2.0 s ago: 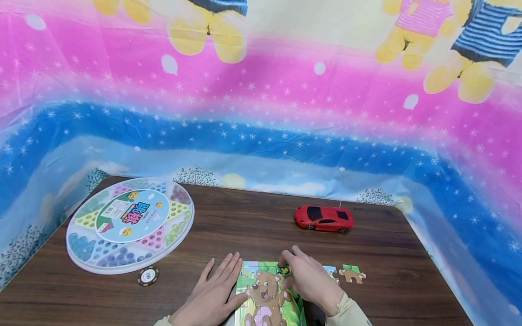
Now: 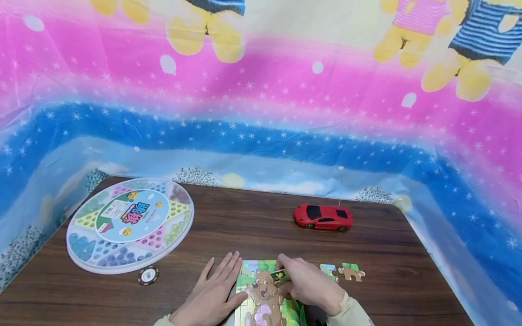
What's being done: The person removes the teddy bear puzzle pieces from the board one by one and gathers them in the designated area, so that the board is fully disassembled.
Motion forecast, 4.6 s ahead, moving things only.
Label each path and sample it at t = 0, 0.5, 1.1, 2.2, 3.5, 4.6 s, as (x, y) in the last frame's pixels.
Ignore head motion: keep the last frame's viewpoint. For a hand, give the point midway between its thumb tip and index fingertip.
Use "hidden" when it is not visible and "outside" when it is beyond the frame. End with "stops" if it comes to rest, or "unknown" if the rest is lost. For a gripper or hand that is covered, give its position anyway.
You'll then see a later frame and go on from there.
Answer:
green corner puzzle piece with yellow bird: (280, 278) (325, 248) (361, 256) (374, 271) (375, 272) hidden
right hand: (271, 275) (312, 245) (348, 250) (360, 260) (363, 262) (310, 238)

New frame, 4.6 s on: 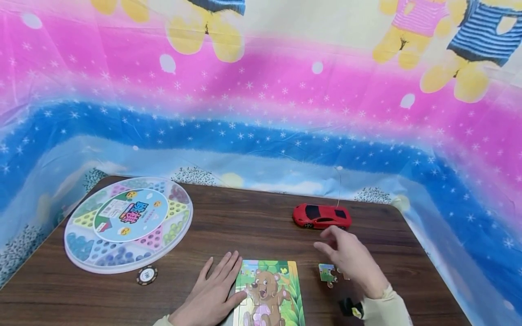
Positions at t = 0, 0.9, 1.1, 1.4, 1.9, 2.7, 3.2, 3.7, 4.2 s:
right hand: (309, 238) (250, 276) (250, 279) (248, 283) stops

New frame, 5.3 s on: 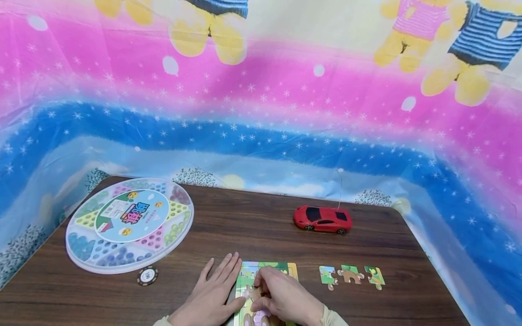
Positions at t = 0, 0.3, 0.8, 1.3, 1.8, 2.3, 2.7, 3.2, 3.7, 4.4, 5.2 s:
edge puzzle piece with bear's paw and pale green background: (250, 294) (250, 294) (250, 293) (250, 292) (252, 291) (266, 277) (302, 275) (331, 302) (337, 304) stops
right hand: (248, 290) (248, 289) (249, 287) (246, 287) (249, 285) (259, 272) (290, 267) (324, 286) (330, 291) (328, 293) (327, 295)

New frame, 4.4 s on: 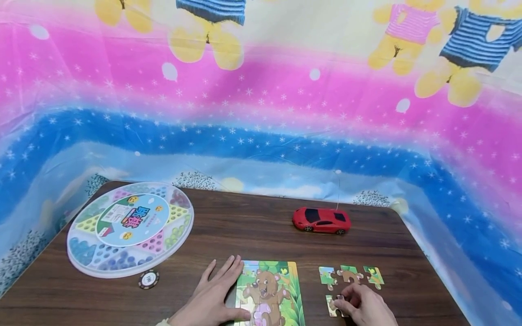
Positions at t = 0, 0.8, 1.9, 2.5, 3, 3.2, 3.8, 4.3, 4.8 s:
right hand: (328, 293) (327, 295) (328, 295) (306, 291) (274, 291) (273, 291) (274, 297) (275, 291) (275, 291)

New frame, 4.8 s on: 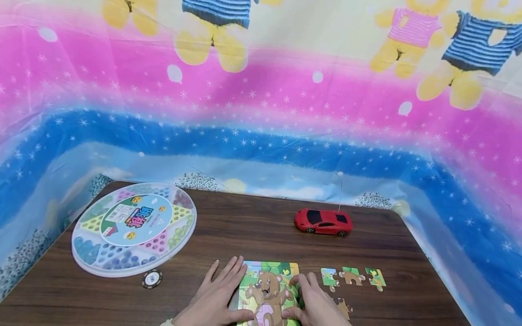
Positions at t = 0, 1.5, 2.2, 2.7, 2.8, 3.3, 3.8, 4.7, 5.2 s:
brown center puzzle piece with bear's chest: (269, 294) (269, 292) (299, 280) (346, 274) (345, 276) (346, 281) (355, 286) (365, 305) (363, 307)
edge puzzle piece with bear's paw and green leaves: (289, 295) (288, 294) (318, 282) (366, 279) (366, 280) (366, 285) (378, 287) (385, 301) (384, 303)
right hand: (277, 291) (278, 292) (307, 274) (354, 269) (354, 268) (352, 271) (356, 272) (363, 292) (361, 294)

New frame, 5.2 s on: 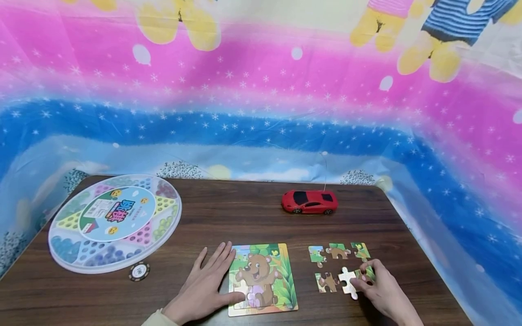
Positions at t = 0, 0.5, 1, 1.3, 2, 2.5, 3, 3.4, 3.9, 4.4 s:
edge puzzle piece with bear's paw and green leaves: (367, 275) (368, 275) (369, 273) (369, 273) (369, 275) (367, 275) (368, 275) (378, 271) (378, 277) (374, 279)
right hand: (346, 269) (347, 272) (345, 273) (349, 271) (345, 271) (344, 270) (345, 272) (354, 262) (362, 266) (360, 266)

